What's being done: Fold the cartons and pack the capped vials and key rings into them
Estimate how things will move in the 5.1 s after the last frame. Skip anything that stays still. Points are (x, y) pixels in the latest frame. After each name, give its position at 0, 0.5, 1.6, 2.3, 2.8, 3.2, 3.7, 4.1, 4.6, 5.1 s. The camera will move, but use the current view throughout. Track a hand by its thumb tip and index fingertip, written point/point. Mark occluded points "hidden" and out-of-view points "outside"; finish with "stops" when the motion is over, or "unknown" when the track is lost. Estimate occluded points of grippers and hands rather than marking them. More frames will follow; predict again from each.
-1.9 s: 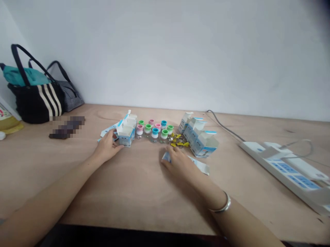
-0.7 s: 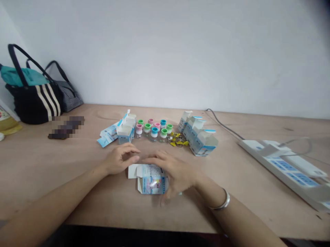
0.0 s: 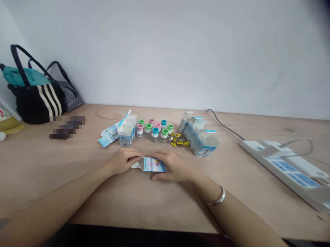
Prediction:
blue and white carton: (153, 165) (152, 158) (152, 159) (152, 158) (135, 147) (123, 140) (122, 134) stops
blue and white carton: (109, 135) (109, 135) (109, 135) (109, 135) (109, 135) (109, 135) (108, 135) (79, 103) (149, 160) (152, 161)
left hand: (140, 158)/(144, 157) (139, 160)/(142, 157) (141, 154)/(143, 151) (143, 164)/(145, 149) unknown
right hand: (154, 180)/(146, 155) (150, 163)/(152, 153) (148, 167)/(149, 154) (148, 167)/(150, 154) (151, 161)/(153, 143) (151, 164)/(150, 149) (150, 165)/(148, 153) (152, 160)/(151, 149) (151, 171)/(155, 138) (152, 170)/(147, 150)

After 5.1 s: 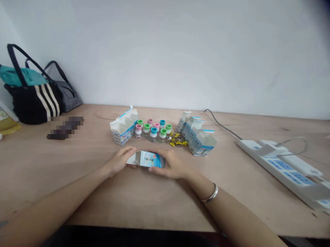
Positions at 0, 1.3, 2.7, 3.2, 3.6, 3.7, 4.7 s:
blue and white carton: (149, 160) (148, 160) (144, 153) (146, 153) (148, 154) (149, 154) (146, 156)
green-capped vial: (163, 135) (163, 135) (163, 135) (163, 135) (163, 135) (163, 135) (168, 130)
left hand: (138, 148)/(140, 151) (140, 152)/(139, 151) (139, 163)/(143, 142) (145, 161)/(138, 133) (144, 161)/(146, 142) (143, 160)/(145, 142) (142, 161)/(140, 147)
right hand: (150, 170)/(145, 150) (148, 167)/(144, 151) (147, 161)/(151, 141) (154, 147)/(155, 139) (158, 149)/(152, 142) (158, 149)/(152, 142) (171, 133)/(172, 131)

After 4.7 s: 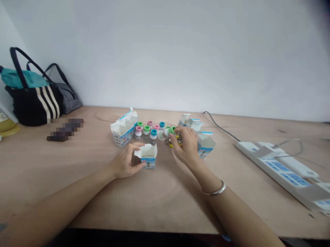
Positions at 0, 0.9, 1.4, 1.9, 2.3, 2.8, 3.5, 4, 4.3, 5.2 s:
green-capped vial: (168, 132) (147, 155) (146, 154) (147, 155) (147, 155) (146, 155) (146, 155) hidden hidden hidden
key ring with yellow tag: hidden hidden hidden (174, 132) (150, 147) (148, 150) (152, 155) hidden hidden hidden
key ring with yellow tag: hidden hidden hidden (168, 131) (143, 143) (145, 144) stops
left hand: (143, 163)/(140, 148) (143, 163)/(147, 148) (142, 163)/(146, 148) (143, 163)/(144, 153) (144, 163)/(144, 155) (144, 163)/(145, 155) (143, 163)/(145, 153) (144, 162)/(146, 153) (144, 164)/(142, 155) (145, 164)/(149, 154)
right hand: (171, 135)/(172, 133) (163, 141)/(161, 137) (176, 142)/(174, 139) (177, 133)/(176, 128) (155, 151)/(153, 145) (152, 152)/(151, 151) (158, 147)/(158, 146) (153, 149)/(150, 145) (154, 155)/(154, 151) (154, 158)/(155, 159)

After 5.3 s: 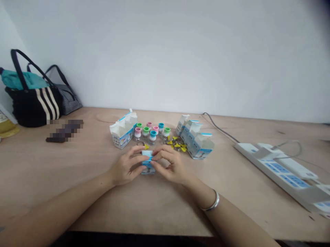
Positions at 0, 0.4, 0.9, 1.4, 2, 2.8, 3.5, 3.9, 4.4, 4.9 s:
blue and white carton: (120, 137) (120, 137) (120, 137) (123, 143) (148, 163) (145, 158) (145, 162) (144, 163) (140, 159) (140, 160)
blue and white carton: (148, 163) (140, 163) (120, 151) (101, 139) stops
pink-capped vial: (138, 134) (138, 134) (138, 134) (138, 134) (138, 134) (138, 134) (148, 148) (143, 154) (141, 155) (139, 155)
key ring with yellow tag: (145, 145) (145, 145) (145, 145) (145, 145) hidden hidden hidden hidden hidden (154, 155)
left hand: (144, 166)/(148, 158) (137, 168)/(138, 160) unknown
right hand: (152, 162)/(154, 162) (155, 158)/(153, 155) (154, 155)/(154, 155) (154, 156)/(153, 155) (155, 152)/(154, 148) (143, 130)/(141, 127) (155, 150)/(157, 147) (145, 156)/(143, 151) (148, 150)/(144, 145) (152, 159)/(152, 155)

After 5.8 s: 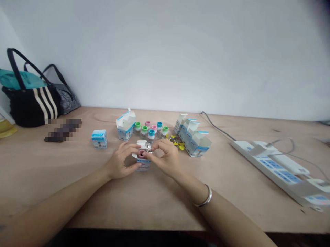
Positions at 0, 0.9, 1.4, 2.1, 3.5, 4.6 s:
right hand: (145, 151)/(152, 153) (149, 149)/(150, 144) (147, 153)/(149, 142) (150, 150)/(150, 148) (149, 152)/(151, 150) (147, 158)/(145, 156)

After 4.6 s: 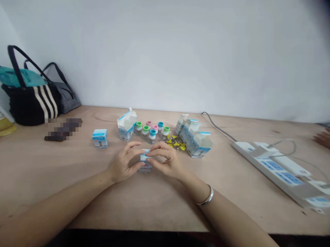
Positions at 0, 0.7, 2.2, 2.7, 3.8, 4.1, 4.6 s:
blue and white carton: (145, 162) (116, 157) (98, 141) stops
blue and white carton: (125, 129) (125, 129) (143, 152) (144, 155) (145, 161) stops
blue-capped vial: (153, 136) (153, 136) (153, 136) (153, 136) (148, 149) (145, 154) (145, 154)
left hand: (142, 162)/(145, 151) (117, 160)/(122, 149) (132, 149)/(137, 151) (139, 158)/(138, 150) (140, 163)/(138, 150) (141, 163)/(139, 150) (141, 162)/(142, 154)
right hand: (148, 159)/(146, 156) (150, 158)/(148, 154) (150, 157)/(148, 144) (152, 150)/(152, 151) (151, 151)/(153, 147) (146, 156)/(144, 150) (168, 141)/(170, 137)

